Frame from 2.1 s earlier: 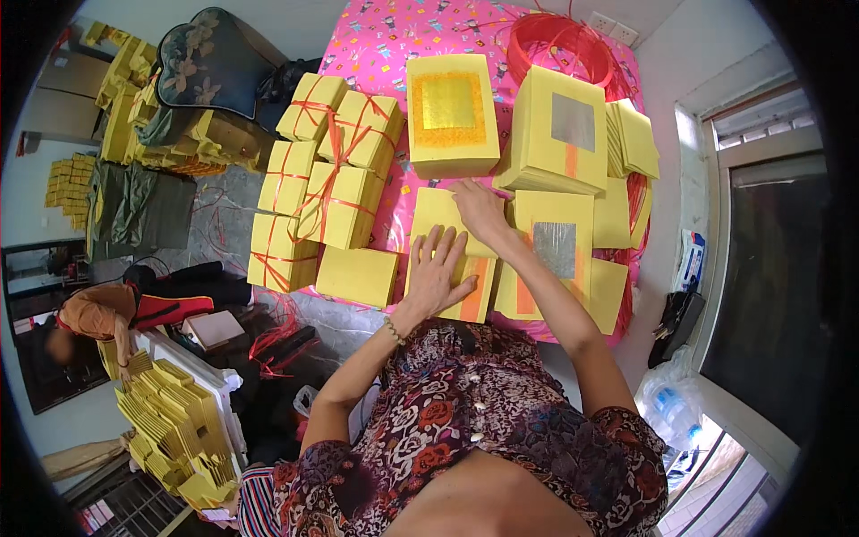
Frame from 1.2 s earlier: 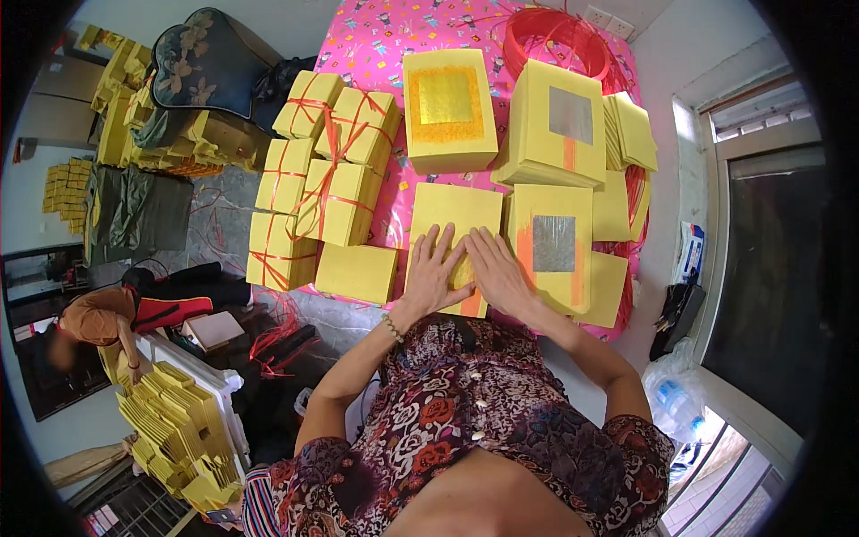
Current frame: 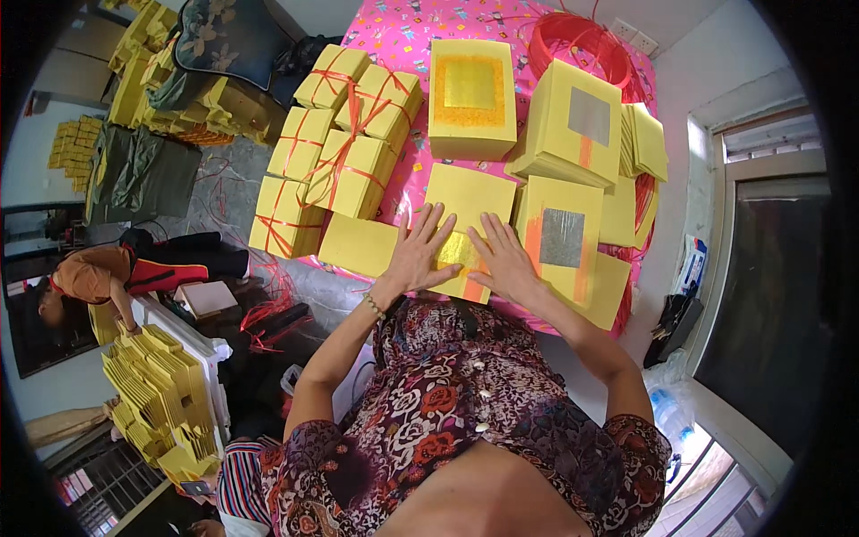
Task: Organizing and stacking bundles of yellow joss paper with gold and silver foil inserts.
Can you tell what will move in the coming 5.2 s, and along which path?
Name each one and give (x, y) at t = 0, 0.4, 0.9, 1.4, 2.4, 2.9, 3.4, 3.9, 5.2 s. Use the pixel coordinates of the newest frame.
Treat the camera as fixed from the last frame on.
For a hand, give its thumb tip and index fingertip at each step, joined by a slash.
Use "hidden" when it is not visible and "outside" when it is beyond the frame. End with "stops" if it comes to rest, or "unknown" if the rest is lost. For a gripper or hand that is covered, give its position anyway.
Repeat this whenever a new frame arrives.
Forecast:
yellow joss paper sheet with gold foil: (468, 201) (466, 200) (455, 203) (364, 249) (364, 244) (366, 241) (360, 246) stops
left hand: (457, 268)/(452, 215) (453, 248)/(446, 231) (455, 219)/(452, 221) (360, 266)/(354, 257) (359, 256)/(355, 256) (362, 256)/(342, 259) (419, 275)/(413, 257) (445, 292)/(445, 275) (446, 282)/(441, 279)
right hand: (470, 275)/(471, 228) (489, 242)/(487, 217) (478, 247)/(474, 230) (472, 265)/(466, 250) (480, 263)/(475, 249) (479, 273)/(482, 264) (478, 301)/(480, 279) (480, 291)/(489, 288) (471, 289)/(478, 279)

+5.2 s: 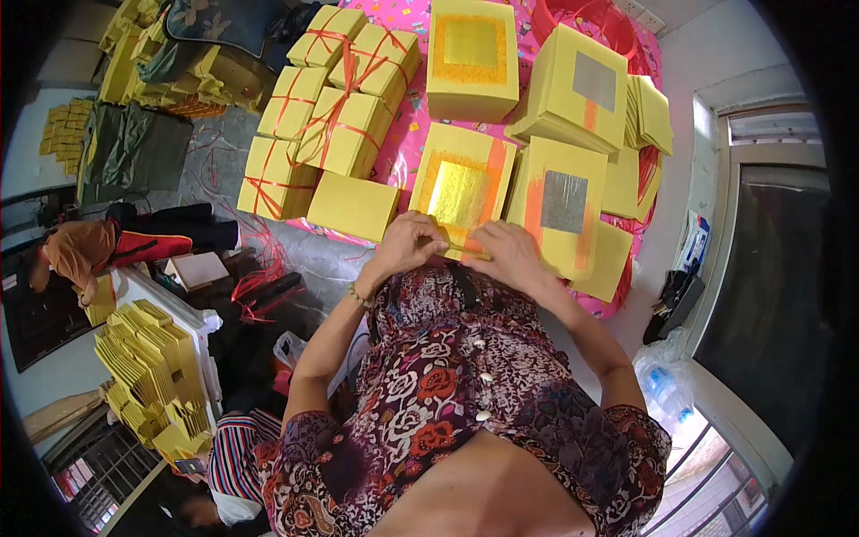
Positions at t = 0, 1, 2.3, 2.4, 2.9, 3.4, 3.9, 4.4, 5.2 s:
yellow joss paper sheet with gold foil: (459, 192) (465, 162) stops
left hand: (443, 246)/(438, 243) (481, 218)/(486, 177) (480, 222)/(482, 182) (480, 222)/(482, 182) (479, 222)/(481, 183) (473, 230)/(463, 185) (473, 235)/(468, 188) (464, 240)/(466, 188) (451, 232)/(452, 181)
right hand: (470, 254)/(477, 244) (495, 141)/(501, 131) (464, 146)/(464, 130) (463, 147)/(464, 132) (464, 147)/(464, 132) (460, 145)/(464, 133) (483, 228)/(480, 194) (468, 251)/(478, 194) (465, 246)/(473, 193)

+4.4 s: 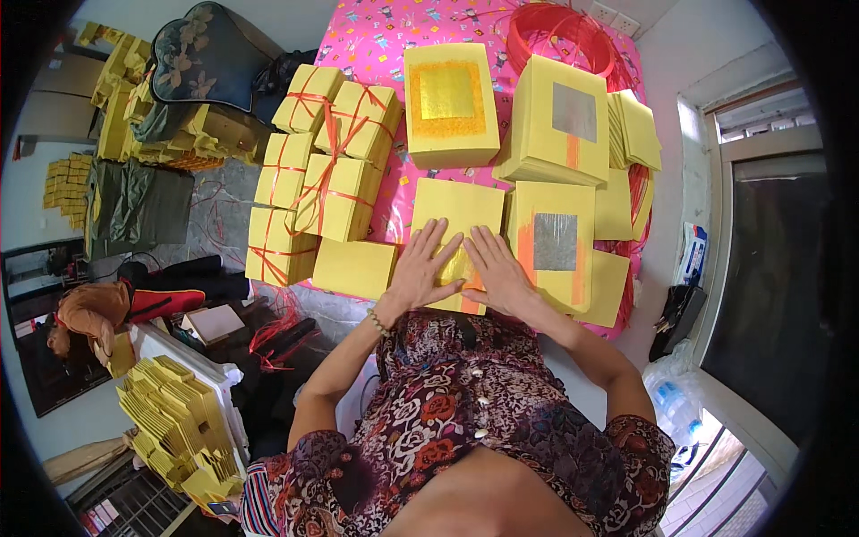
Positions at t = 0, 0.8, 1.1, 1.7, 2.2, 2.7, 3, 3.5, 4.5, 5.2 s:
yellow joss paper sheet with gold foil: (458, 211) (458, 210) (458, 208) (436, 208) (361, 264) (361, 259) (361, 259) (365, 258) hidden hidden
thick stack of folded yellow joss paper: (354, 268) (354, 268) (354, 268) (354, 268) (354, 268) (354, 268) (354, 268) (358, 267) (342, 291) (447, 249)
left hand: (461, 283)/(457, 233) (448, 276)/(444, 228) (441, 253)/(436, 226) (434, 230)/(435, 233) (360, 284)/(353, 275) (358, 275)/(343, 270) (358, 274)/(345, 271) (356, 276)/(348, 284) (366, 300)/(335, 296) (456, 273)/(416, 228)
right hand: (466, 291)/(469, 238) (462, 287)/(464, 237) (477, 249)/(471, 223) (458, 258)/(454, 236) (401, 302)/(379, 278) (392, 294)/(374, 274) (389, 292)/(373, 275) (389, 293)/(376, 277) (378, 268)/(381, 246) (503, 215)/(478, 191)

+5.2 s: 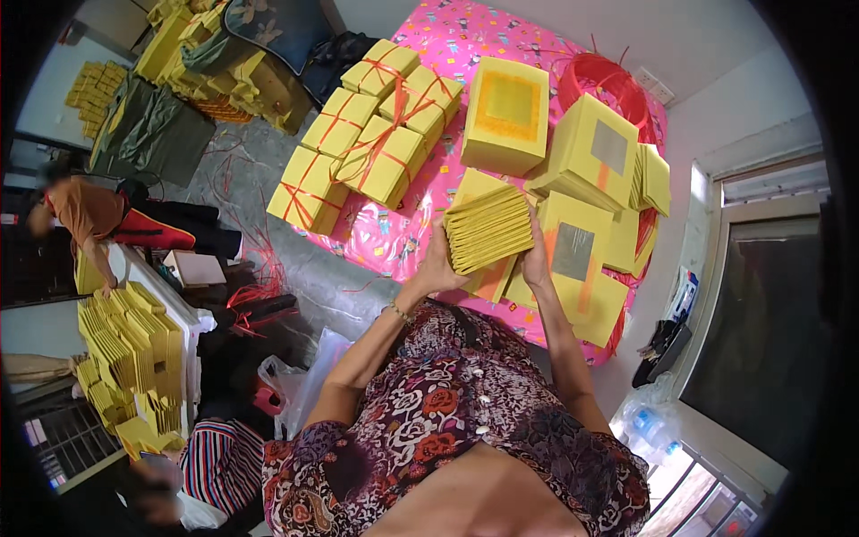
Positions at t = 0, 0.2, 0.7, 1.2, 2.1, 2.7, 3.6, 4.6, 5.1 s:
thick stack of folded yellow joss paper: (489, 230) (489, 230) (483, 229) (483, 231) (485, 231) (483, 230) (466, 234) (457, 240) (479, 224)
stack of folded yellow joss paper: (603, 310) (603, 310) (603, 310) (603, 310) (603, 310) (603, 310) (603, 310) (579, 299) (608, 271)
left hand: (479, 264)/(455, 210) (484, 267)/(459, 212) (483, 278)/(451, 210) (485, 280)/(455, 210) (484, 273)/(457, 211) (485, 275)/(458, 213) (440, 249)/(438, 222) (438, 249)/(440, 231) (450, 226)/(458, 209)
right hand: (539, 218)/(517, 194) (537, 219)/(524, 183) (461, 276)/(462, 210) (467, 274)/(461, 218) (483, 270)/(470, 245) (484, 275)/(472, 250) (621, 296)/(634, 293) (581, 309)/(585, 309) (614, 289)/(609, 280)

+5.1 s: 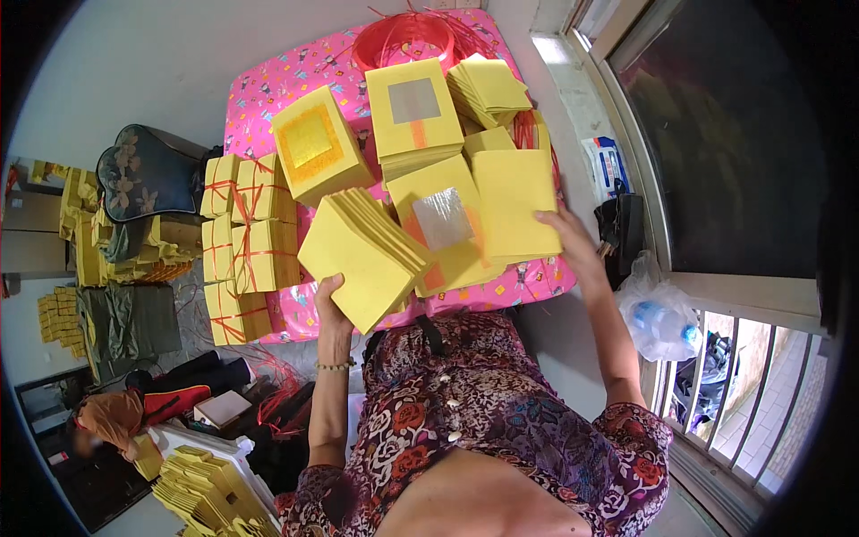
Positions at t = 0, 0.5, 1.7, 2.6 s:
thick stack of folded yellow joss paper: (362, 256) (426, 214) (444, 214) (442, 213)
stack of folded yellow joss paper: (515, 204) (466, 208) (455, 266) (456, 269)
left hand: (338, 277)/(346, 252) (406, 219)/(415, 206) (427, 215)/(425, 200) (384, 217)/(390, 193)
right hand: (537, 214)/(532, 206) (466, 222)/(468, 214) (483, 211)/(475, 218) (492, 195)/(472, 183)

